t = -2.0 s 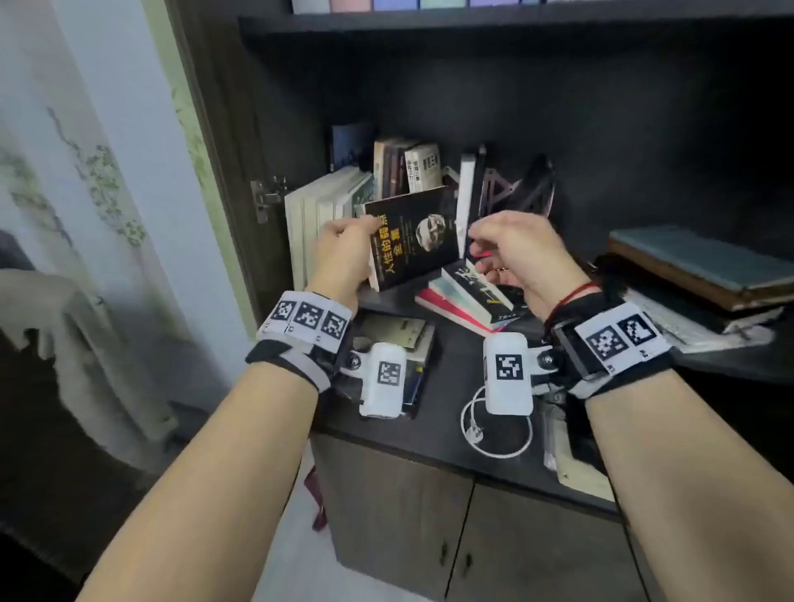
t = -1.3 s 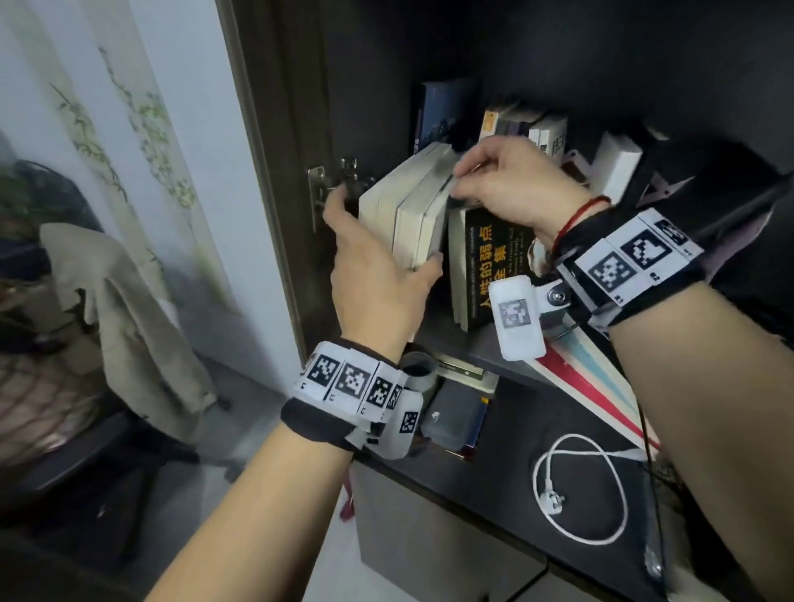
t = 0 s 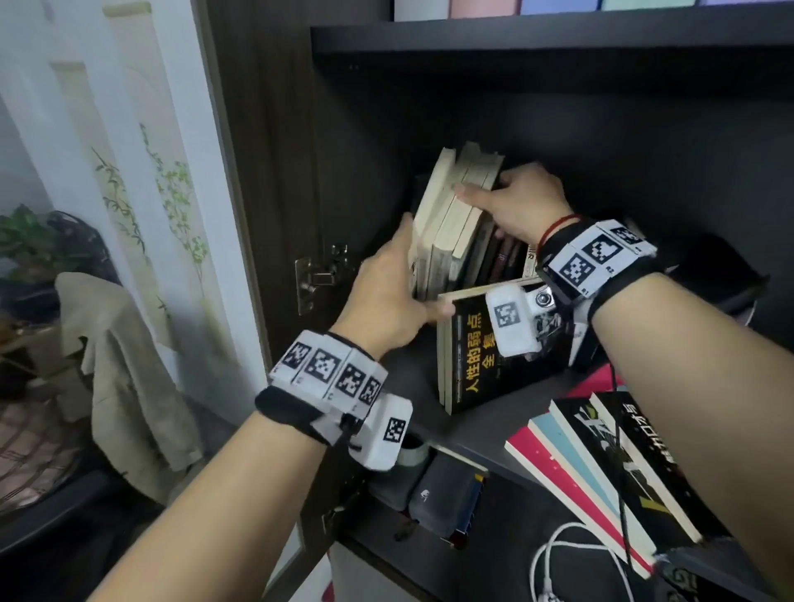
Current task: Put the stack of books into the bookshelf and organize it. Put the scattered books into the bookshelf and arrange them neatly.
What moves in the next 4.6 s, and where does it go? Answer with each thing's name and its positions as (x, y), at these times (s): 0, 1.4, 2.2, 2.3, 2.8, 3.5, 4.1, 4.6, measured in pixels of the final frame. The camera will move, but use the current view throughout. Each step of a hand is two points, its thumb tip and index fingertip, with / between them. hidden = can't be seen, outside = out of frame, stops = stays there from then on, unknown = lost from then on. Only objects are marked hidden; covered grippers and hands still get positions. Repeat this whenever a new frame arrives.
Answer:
black yellow-titled book paired with a lime book: (490, 348) (490, 348) (487, 332) (494, 314) (573, 297) (542, 278) (538, 271) (536, 252)
pair of black paperbacks: (645, 465) (645, 465) (645, 465) (645, 465) (645, 465) (645, 465) (645, 465) (689, 467)
left hand: (453, 305)/(414, 218) (449, 218)/(466, 177) (481, 313)/(465, 305) (494, 286)/(472, 282) (558, 279)/(567, 254) (539, 301)/(494, 301) (532, 306)/(514, 303) (628, 406)/(567, 398)
right hand: (453, 181)/(485, 198) (487, 255)/(511, 236) (494, 327)/(534, 255) (491, 334)/(521, 248) (559, 284)/(580, 289) (579, 304)/(596, 314) (528, 321)/(530, 290) (621, 394)/(599, 358)

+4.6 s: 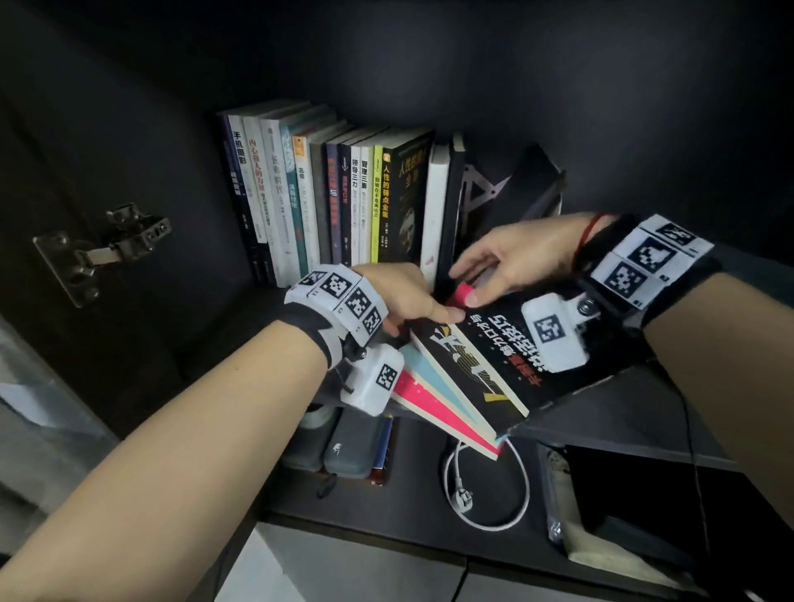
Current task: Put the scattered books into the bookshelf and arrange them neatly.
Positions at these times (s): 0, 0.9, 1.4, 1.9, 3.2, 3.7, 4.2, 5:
pair of black paperbacks: (515, 354) (502, 281) (434, 240) (422, 228) (391, 210) (402, 194) stops
white book with purple bird: (434, 211) (434, 211) (434, 211) (434, 211) (434, 211) (421, 211) (416, 220) (407, 223)
left hand: (471, 314)/(428, 322) (447, 230)/(415, 275) (427, 141)/(382, 178) (412, 150)/(399, 184) (400, 239)/(376, 248) (410, 234)/(383, 227) (410, 227)/(374, 214) (426, 224)/(403, 207)
right hand: (460, 305)/(446, 277) (541, 312)/(517, 269) (431, 202)/(442, 182) (410, 178)/(425, 191) (419, 210)/(451, 234) (415, 199)/(458, 185) (401, 219)/(453, 188) (428, 172)/(443, 153)

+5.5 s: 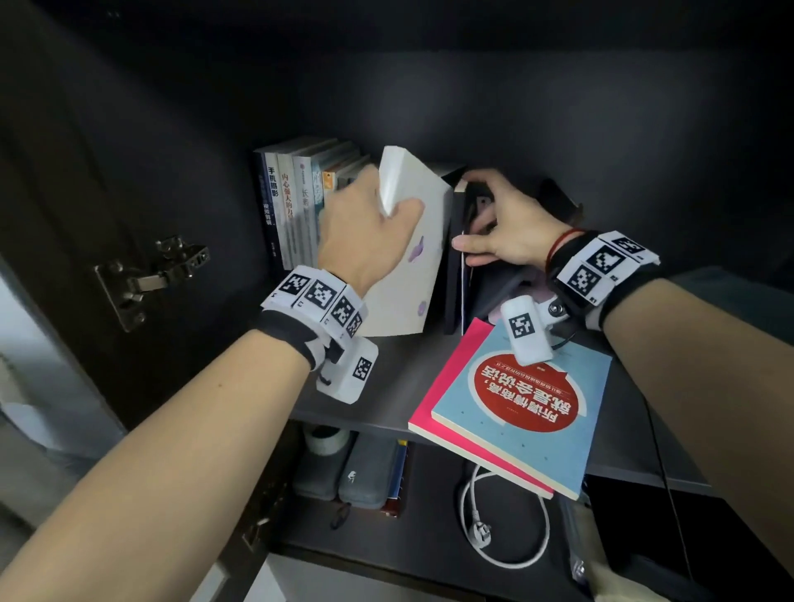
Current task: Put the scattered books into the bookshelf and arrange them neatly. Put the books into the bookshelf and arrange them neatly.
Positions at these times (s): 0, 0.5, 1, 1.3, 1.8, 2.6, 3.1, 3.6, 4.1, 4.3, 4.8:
pair of light blue and pink books: (519, 403) (519, 403) (519, 403) (519, 403) (529, 403) (518, 414) (520, 427) (509, 398) (483, 337) (479, 327) (505, 287)
white book with purple bird: (407, 248) (475, 215) (544, 275) (595, 327) (682, 354) (692, 345) stops
left hand: (409, 199)/(392, 204) (451, 162)/(440, 172) (543, 231)/(542, 253) (536, 265)/(515, 298) (536, 380)/(489, 361) (495, 387)/(459, 402) (487, 409)/(449, 425) (448, 347)/(454, 363) (392, 205)/(433, 260) (460, 220)/(455, 271) (447, 208)/(453, 222)
right hand: (455, 243)/(463, 182) (506, 205)/(481, 199) (580, 242)/(566, 230) (620, 265)/(595, 269) (690, 300)/(724, 308) (553, 481)/(485, 375) (564, 532)/(471, 382) (550, 451)/(474, 352) (499, 274)/(516, 249) (463, 307)/(472, 259) (492, 306)/(491, 291)

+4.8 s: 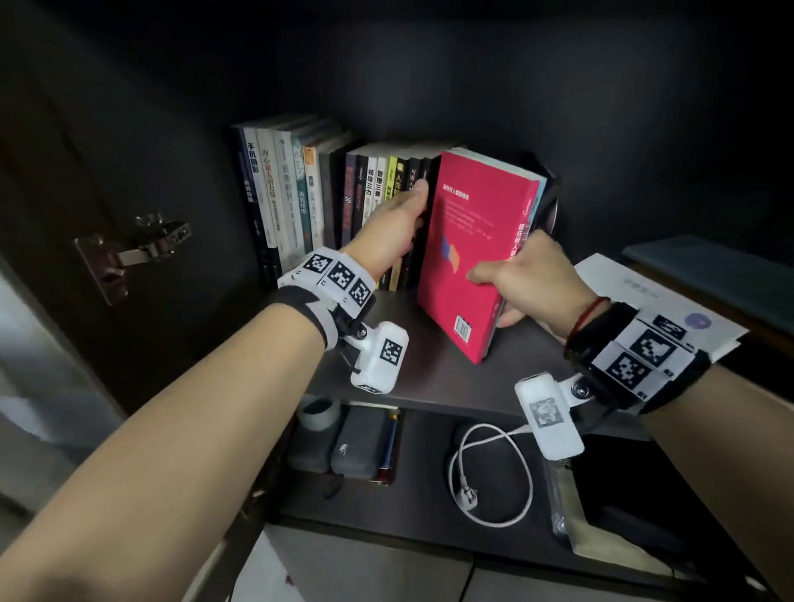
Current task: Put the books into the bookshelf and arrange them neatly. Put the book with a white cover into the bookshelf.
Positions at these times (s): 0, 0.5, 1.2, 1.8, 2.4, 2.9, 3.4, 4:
pair of light blue and pink books: (478, 252) (434, 228) (415, 221) (416, 209) stops
white book with purple bird: (658, 304) (658, 304) (658, 304) (658, 304) (658, 304) (613, 325) (631, 326) (546, 267)
left hand: (423, 178)/(431, 194) (418, 165)/(438, 195) (426, 234)/(408, 235) (418, 216)/(406, 222) (425, 217)/(406, 226) (537, 275)/(514, 282) (580, 291)/(557, 300) (519, 199)/(506, 203)
right hand: (469, 275)/(467, 260) (420, 225)/(431, 223) (409, 261)/(445, 271) (421, 240)/(435, 216) (438, 257)/(438, 237) (593, 287)/(620, 275) (597, 309)/(632, 276) (544, 257)/(533, 247)

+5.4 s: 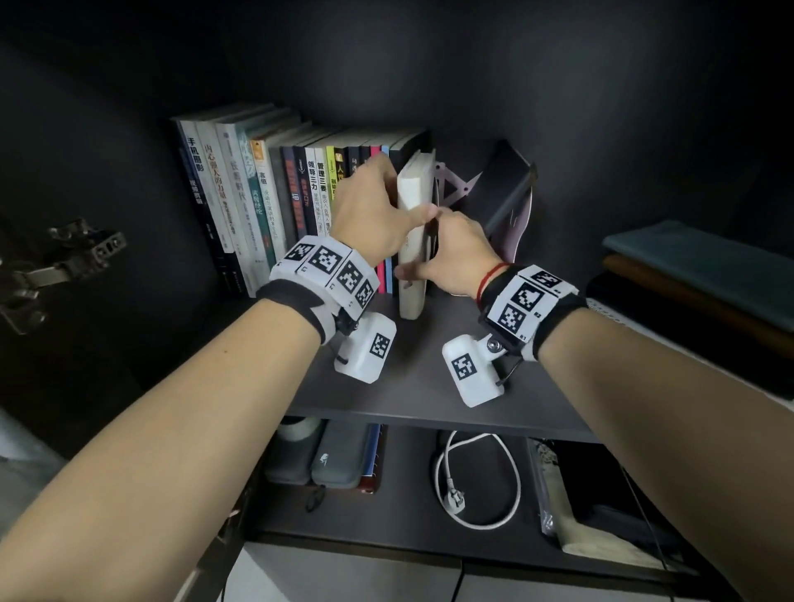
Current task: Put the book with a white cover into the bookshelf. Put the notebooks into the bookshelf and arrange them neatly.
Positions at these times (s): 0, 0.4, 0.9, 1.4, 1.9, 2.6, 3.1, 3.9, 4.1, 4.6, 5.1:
white book with purple bird: (414, 233) (427, 218) (415, 213) (428, 206) stops
slim black case: (496, 192) (496, 192) (496, 192) (496, 192) (458, 191) (458, 144) stops
bundle of teal, brown and black notebooks: (707, 285) (707, 285) (707, 285) (707, 285) (707, 285) (707, 285) (701, 275) (712, 283) (722, 283) (677, 203) (492, 227)
pink metal bookend: (502, 223) (502, 223) (502, 223) (502, 223) (502, 223) (504, 230) (547, 222) stops
left hand: (437, 201)/(398, 188) (433, 223)/(402, 207) (419, 220)/(392, 216) (417, 224)/(382, 216) (456, 240)/(453, 216) (502, 210)/(502, 204) (696, 293)/(674, 289) (756, 253)/(733, 282) (716, 270)/(731, 284) (687, 231)/(582, 194) (457, 274)/(443, 200)
right hand: (394, 273)/(423, 221) (419, 253)/(442, 222) (401, 252)/(430, 236) (421, 241)/(452, 249) (475, 244)/(467, 175) (514, 258)/(473, 228) (715, 296)/(729, 271) (741, 297)/(737, 277) (737, 271)/(740, 277) (713, 194)/(677, 206) (498, 246)/(522, 202)

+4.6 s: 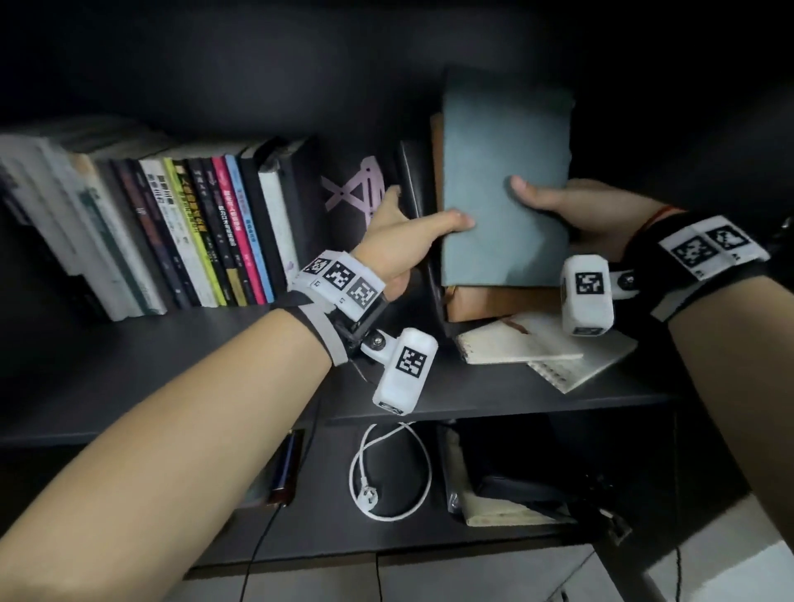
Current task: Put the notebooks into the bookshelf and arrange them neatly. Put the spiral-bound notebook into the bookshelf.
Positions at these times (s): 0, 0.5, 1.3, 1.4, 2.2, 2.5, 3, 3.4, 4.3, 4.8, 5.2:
bundle of teal, brown and black notebooks: (499, 199) (337, 230) (334, 250) (334, 251) (328, 260) (311, 214) (323, 225) (327, 228) (327, 212) stops
white spiral-bound notebook: (552, 348) (552, 348) (552, 348) (552, 348) (552, 348) (552, 348) (552, 348) (552, 348) (552, 348) (525, 320) (510, 279)
left hand: (490, 223)/(426, 195) (305, 278)/(292, 207) (330, 234)/(288, 197) (334, 226)/(286, 195) (353, 254)/(292, 188) (333, 212)/(274, 148) (347, 227)/(289, 183) (333, 226)/(298, 180) (381, 242)/(355, 250) (507, 311)/(504, 314) (500, 276)/(476, 288)
right hand: (510, 190)/(500, 202) (339, 248)/(373, 205) (378, 275)/(398, 262) (368, 266)/(378, 256) (356, 252)/(357, 207) (351, 212)/(357, 155) (321, 309)/(351, 201) (312, 280)/(347, 196) (388, 273)/(403, 279) (533, 324)/(571, 326) (522, 285)/(524, 285)

